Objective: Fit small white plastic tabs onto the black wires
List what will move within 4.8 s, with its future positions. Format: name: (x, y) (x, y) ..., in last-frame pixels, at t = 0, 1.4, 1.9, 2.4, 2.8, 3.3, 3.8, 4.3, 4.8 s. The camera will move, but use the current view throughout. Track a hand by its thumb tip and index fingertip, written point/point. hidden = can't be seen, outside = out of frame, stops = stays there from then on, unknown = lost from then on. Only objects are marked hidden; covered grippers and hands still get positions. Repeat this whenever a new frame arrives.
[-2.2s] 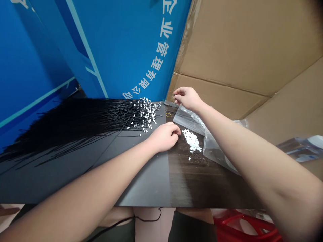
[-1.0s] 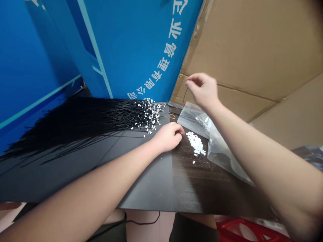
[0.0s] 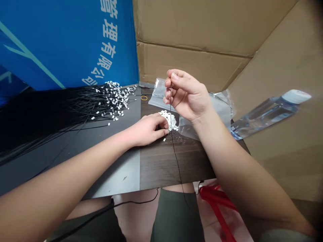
thin black wire: (174, 145) (167, 148) (165, 149) (163, 151) (161, 148) (161, 149) (155, 153) (153, 152) (153, 151)
small white plastic tab: hidden (142, 103) (143, 103) (143, 103) (142, 102) (144, 104) (147, 107) (150, 110) (154, 113)
left hand: (168, 131)/(167, 131) (148, 103)/(143, 110) (146, 102)/(144, 110) (146, 102)/(143, 110) (145, 102)/(144, 108) (146, 105)/(142, 110) (150, 107)/(150, 112) (154, 110)/(152, 115) (156, 113)/(154, 118)
right hand: (167, 72)/(167, 75) (145, 105)/(144, 105) (147, 106)/(145, 106) (143, 104)/(147, 105) (140, 104)/(147, 104) (144, 100)/(148, 100) (145, 99)/(146, 102) (150, 86)/(160, 105) (152, 100)/(163, 110)

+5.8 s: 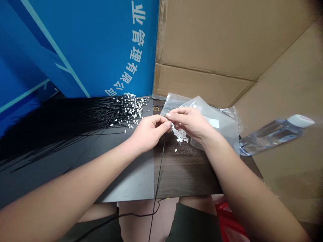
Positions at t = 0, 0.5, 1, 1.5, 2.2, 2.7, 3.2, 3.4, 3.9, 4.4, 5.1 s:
thin black wire: (159, 175) (158, 175) (187, 158) (186, 158) (187, 158) (187, 158) (187, 157) (187, 157) (187, 157) (189, 158) (185, 159)
small white plastic tab: (170, 123) (162, 118) stops
left hand: (173, 123)/(170, 129) (164, 115)/(162, 118) (163, 117)/(160, 120) stops
right hand: (165, 115)/(168, 118) (168, 112)/(170, 116) (159, 122)/(162, 125) (159, 122)/(162, 126) (159, 122)/(163, 125) (159, 122)/(164, 125) (159, 122)/(164, 125) (159, 123)/(163, 126) (159, 123)/(165, 126) (160, 123)/(165, 126) (162, 119)/(162, 116)

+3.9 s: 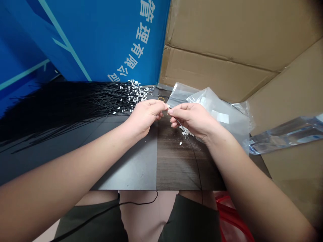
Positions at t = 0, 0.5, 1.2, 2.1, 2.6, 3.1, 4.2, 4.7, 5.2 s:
thin black wire: (194, 151) (195, 151) (190, 153) (158, 168) (157, 169) (157, 169) (148, 170) (137, 167) (132, 166)
right hand: (166, 112)/(171, 116) (166, 112)/(171, 116) (169, 108)/(169, 106) (171, 107)/(168, 110) stops

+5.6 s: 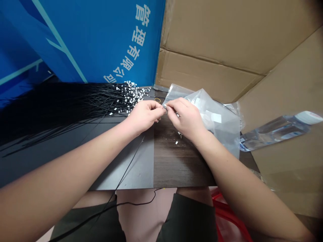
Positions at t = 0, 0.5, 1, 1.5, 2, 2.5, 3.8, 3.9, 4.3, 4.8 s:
thin black wire: (128, 167) (125, 166) (125, 165) (126, 166) (129, 165) (115, 55) hidden hidden hidden hidden
small white plastic tab: hidden hidden hidden hidden hidden hidden hidden (170, 115) (163, 110) hidden
left hand: (166, 112)/(164, 116) (166, 109)/(163, 114) (169, 109)/(163, 114) (167, 111)/(163, 113) (170, 110)/(166, 111) (109, 58)/(106, 66) (157, 113)/(163, 114) (161, 111)/(164, 113) (167, 108)/(163, 116) (147, 99)/(148, 104)
right hand: (169, 108)/(165, 110) (169, 108)/(165, 111) (169, 108)/(165, 110) (169, 109)/(164, 111) (171, 106)/(166, 108) (202, 77)/(195, 82) (176, 116)/(176, 115) (172, 115)/(173, 115) (165, 112)/(166, 114) (155, 95)/(155, 96)

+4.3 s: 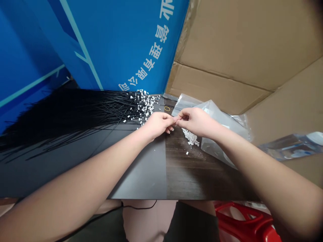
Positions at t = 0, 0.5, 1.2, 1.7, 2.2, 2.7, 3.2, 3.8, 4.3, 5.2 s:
thin black wire: hidden (158, 98) (173, 89) (174, 124) (174, 170) (171, 170) (164, 170) (165, 178) (172, 179) (166, 164)
small white plastic tab: (176, 120) hidden hidden hidden hidden hidden hidden hidden hidden (178, 111)
left hand: (180, 118)/(176, 125) (160, 108)/(162, 113) (155, 103)/(157, 107) (169, 104)/(168, 109) (188, 116)/(183, 120) (177, 114)/(176, 120) (174, 115)/(177, 119) (188, 120)/(183, 124) (198, 130)/(193, 131) (182, 110)/(177, 112)
right hand: (177, 122)/(178, 124) (166, 104)/(166, 104) (174, 65)/(181, 66) (220, 74)/(218, 82) (187, 110)/(184, 110) (180, 107)/(180, 112) (180, 104)/(181, 115) (187, 114)/(192, 120) (195, 110)/(196, 121) (193, 101)/(194, 106)

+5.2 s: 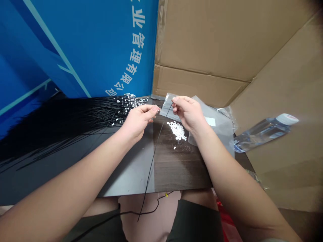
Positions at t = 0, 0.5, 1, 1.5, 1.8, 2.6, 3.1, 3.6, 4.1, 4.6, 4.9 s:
thin black wire: (152, 160) (150, 169) (152, 173) (152, 175) (152, 176) (178, 157) stops
left hand: (162, 109)/(159, 111) (160, 105)/(155, 112) (162, 107)/(158, 112) (162, 111)/(157, 116) (161, 113)/(157, 117) (157, 112)/(153, 114) (158, 112)/(153, 113) (157, 112)/(153, 114) (157, 113)/(154, 115) (157, 114)/(156, 115) (155, 114)/(157, 115)
right hand: (171, 100)/(174, 104) (160, 110)/(159, 114) (162, 112)/(162, 115) (162, 113)/(162, 115) (160, 113)/(161, 115) (154, 117)/(155, 119) (154, 116)/(156, 119) stops

